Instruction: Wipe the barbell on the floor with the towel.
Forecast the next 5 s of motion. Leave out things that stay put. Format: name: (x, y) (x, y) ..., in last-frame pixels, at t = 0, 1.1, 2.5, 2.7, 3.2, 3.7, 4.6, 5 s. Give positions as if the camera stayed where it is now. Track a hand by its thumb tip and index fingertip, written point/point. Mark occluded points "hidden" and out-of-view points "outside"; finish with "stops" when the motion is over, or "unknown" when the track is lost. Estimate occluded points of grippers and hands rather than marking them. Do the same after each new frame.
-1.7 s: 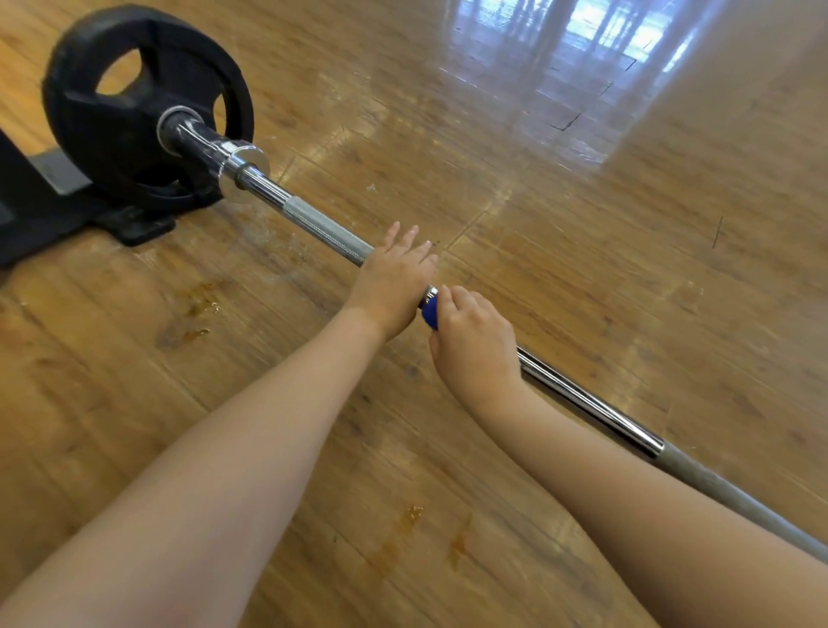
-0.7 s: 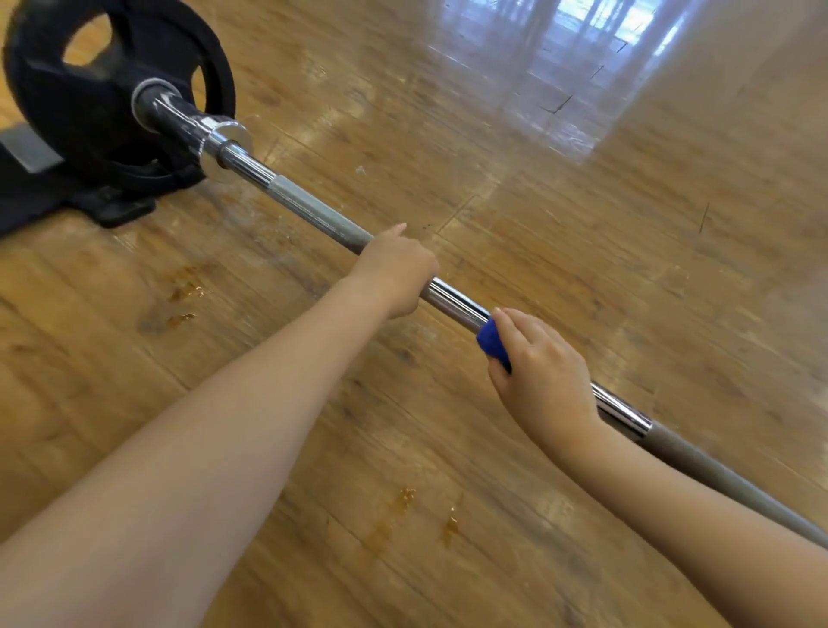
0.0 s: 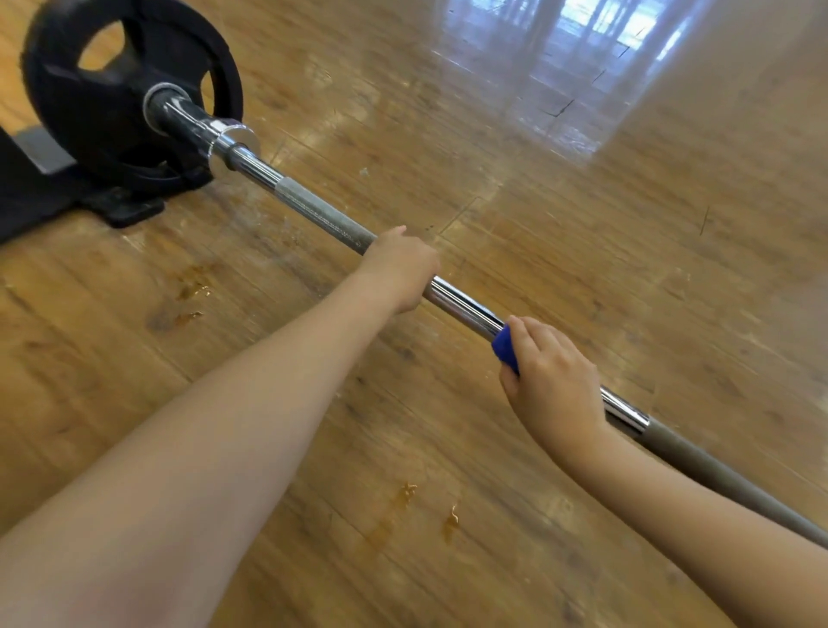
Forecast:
small blue towel: (505, 347) (468, 324) (519, 358) (518, 355) (555, 382) (551, 380) (553, 379) (568, 388)
left hand: (410, 271)/(421, 283) (428, 266)/(454, 225) (419, 277)/(432, 293) (421, 273)/(453, 256) (424, 273)/(443, 294) (484, 321)/(497, 301) (500, 318)/(529, 296) (502, 319)/(537, 291)
right hand: (516, 384)/(521, 333) (478, 358)/(480, 311) (527, 385)/(528, 340) (529, 392)/(531, 359) (560, 413)/(563, 360) (571, 414)/(571, 360) (568, 413)/(567, 364) (579, 423)/(581, 377)

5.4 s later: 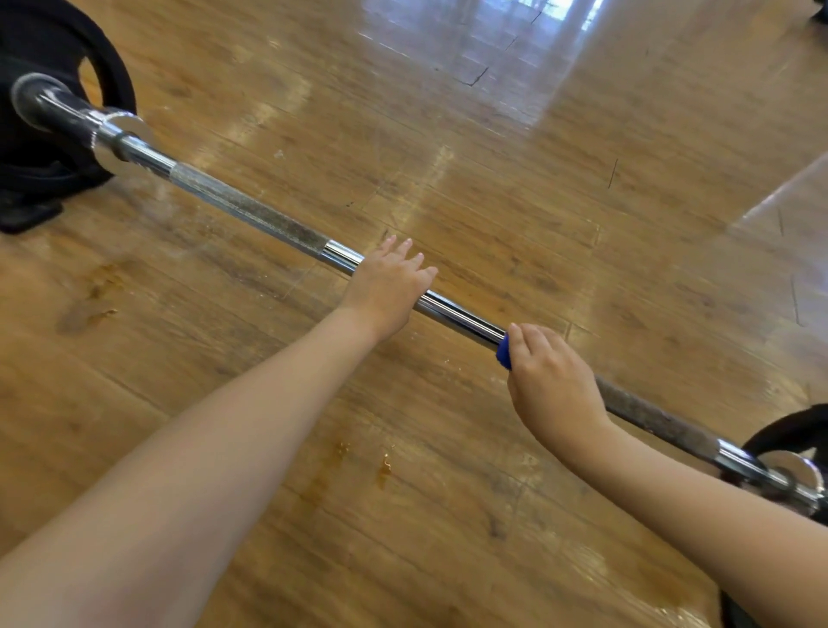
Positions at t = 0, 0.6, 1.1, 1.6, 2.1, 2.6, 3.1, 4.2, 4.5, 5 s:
small blue towel: (505, 351) (482, 343) (496, 350) (638, 419) (709, 465) (717, 466) (685, 453) (717, 474) (711, 476) (719, 474)
left hand: (406, 279)/(440, 250) (407, 276)/(439, 248) (407, 278)/(438, 255) (511, 352)/(550, 300) (670, 422)/(708, 365) (639, 411)/(659, 366) (650, 421)/(663, 361) (621, 432)/(638, 373) (596, 411)/(623, 382) (600, 411)/(629, 381)
right hand: (534, 383)/(527, 337) (510, 373)/(503, 329) (529, 382)/(519, 334) (648, 448)/(648, 401) (706, 496)/(719, 442) (728, 510)/(737, 451) (705, 496)/(704, 434) (728, 511)/(732, 453) (724, 508)/(724, 450) (737, 511)/(735, 451)

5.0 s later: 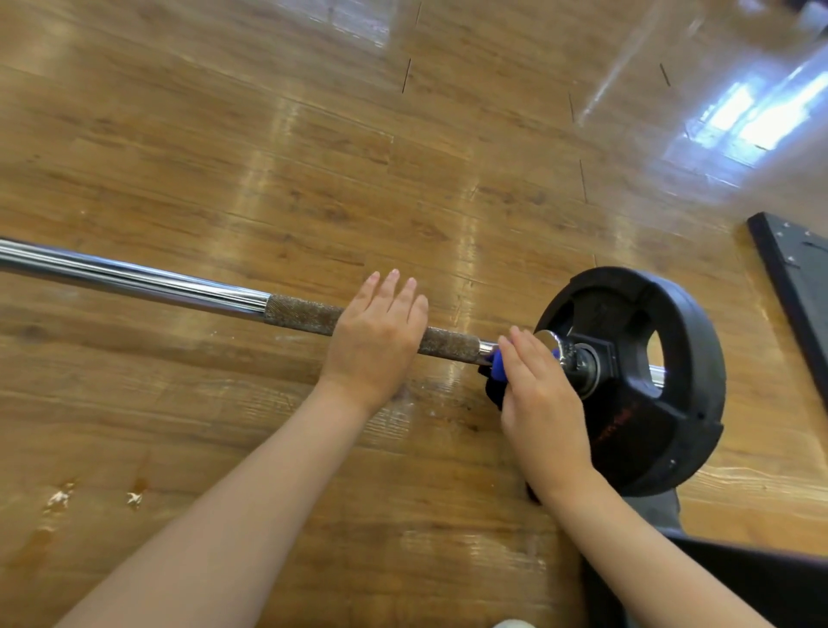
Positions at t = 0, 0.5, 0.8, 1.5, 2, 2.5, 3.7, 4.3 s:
small blue towel: (498, 369) (509, 339) (519, 387) (557, 314) (555, 382) (548, 377) (513, 422) (532, 412)
left hand: (387, 341)/(405, 302) (391, 350)/(406, 303) (393, 349)/(407, 304) (393, 343)/(409, 304) (397, 342)/(407, 303) (394, 354)/(405, 307) (386, 350)/(402, 313) (391, 352)/(404, 323)
right hand: (517, 397)/(506, 343) (523, 357)/(520, 310) (534, 409)/(527, 356) (559, 325)/(564, 291) (557, 414)/(565, 359) (558, 402)/(556, 355) (524, 429)/(517, 412) (560, 437)/(536, 384)

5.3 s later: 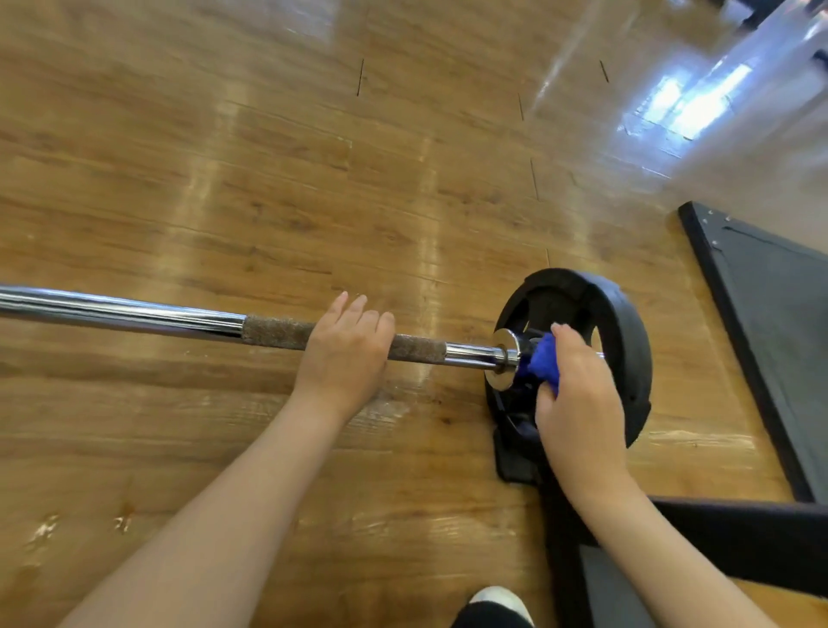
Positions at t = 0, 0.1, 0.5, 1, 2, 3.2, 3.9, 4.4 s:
small blue towel: (543, 361) (527, 335) (527, 388) (520, 352) (573, 390) (602, 372) (598, 384) (588, 370)
left hand: (357, 363)/(371, 335) (354, 361)/(369, 334) (386, 348)/(395, 294) (386, 366)/(395, 299) (510, 373)/(497, 286) (551, 372)/(543, 294) stops
right hand: (547, 393)/(551, 339) (534, 366)/(537, 327) (532, 412)/(530, 375) (525, 367)/(540, 325) (573, 399)/(576, 354) (606, 387)/(604, 360) (586, 383)/(579, 351) (585, 394)/(573, 363)

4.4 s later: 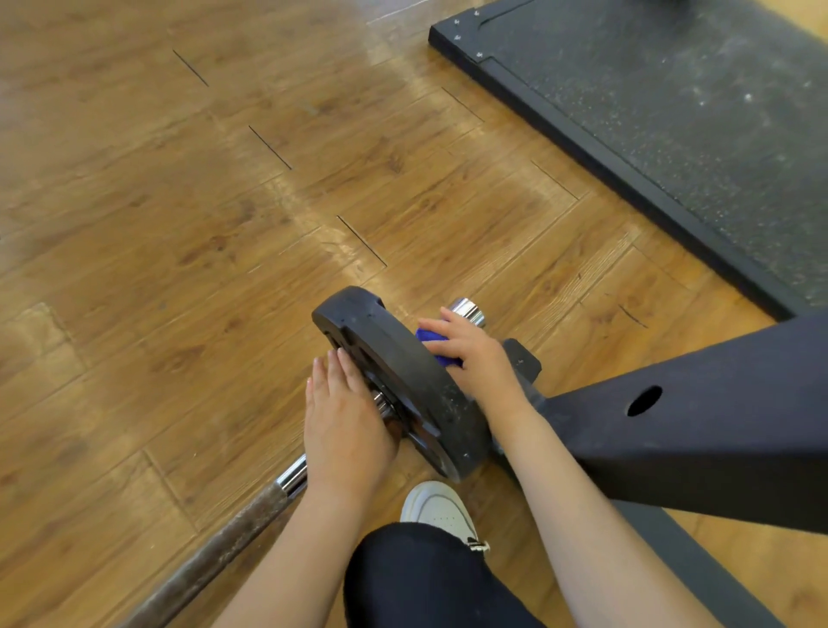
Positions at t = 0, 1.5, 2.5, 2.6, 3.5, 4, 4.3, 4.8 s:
small blue towel: (435, 343) (444, 338) (447, 315) (445, 314) (429, 311) (453, 312) (387, 347) (188, 449)
left hand: (390, 396)/(334, 335) (399, 398)/(340, 333) (395, 398)/(336, 336) (396, 398)/(337, 336) (396, 393)/(334, 335) (388, 391)/(331, 336) (377, 391)/(330, 335) (259, 511)/(199, 457)
right hand: (448, 367)/(418, 349) (453, 338)/(449, 317) (447, 320)/(429, 306) (435, 346)/(409, 340) (438, 317)/(415, 318) (459, 316)/(438, 304) (453, 344)/(421, 334) (195, 449)/(165, 426)

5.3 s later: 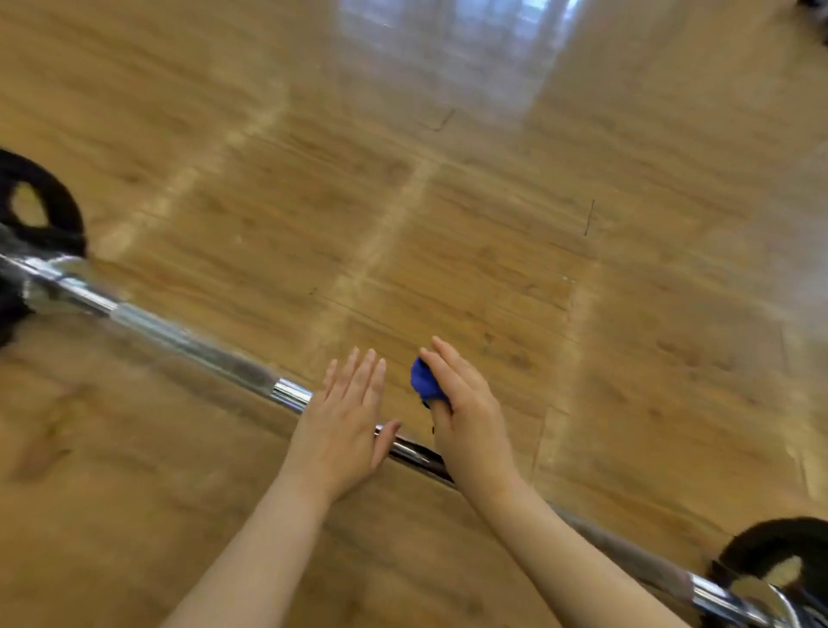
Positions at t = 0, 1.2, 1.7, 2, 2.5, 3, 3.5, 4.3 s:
small blue towel: (426, 381) (116, 288) (87, 303) (63, 287) (66, 298) (67, 296) (69, 303) (92, 306)
left hand: (394, 422)/(369, 383) (55, 299)/(21, 218) (5, 298)/outside (4, 271)/outside (18, 286)/(17, 224) (39, 272)/(71, 215) (41, 289)/(62, 221) (46, 281)/(77, 232)
right hand: (434, 395)/(425, 354) (132, 298)/(92, 252) (87, 313)/(77, 292) (68, 296)/(51, 280) (83, 308)/(52, 290) (68, 298)/(62, 281) (70, 312)/(64, 291) (92, 315)/(83, 301)

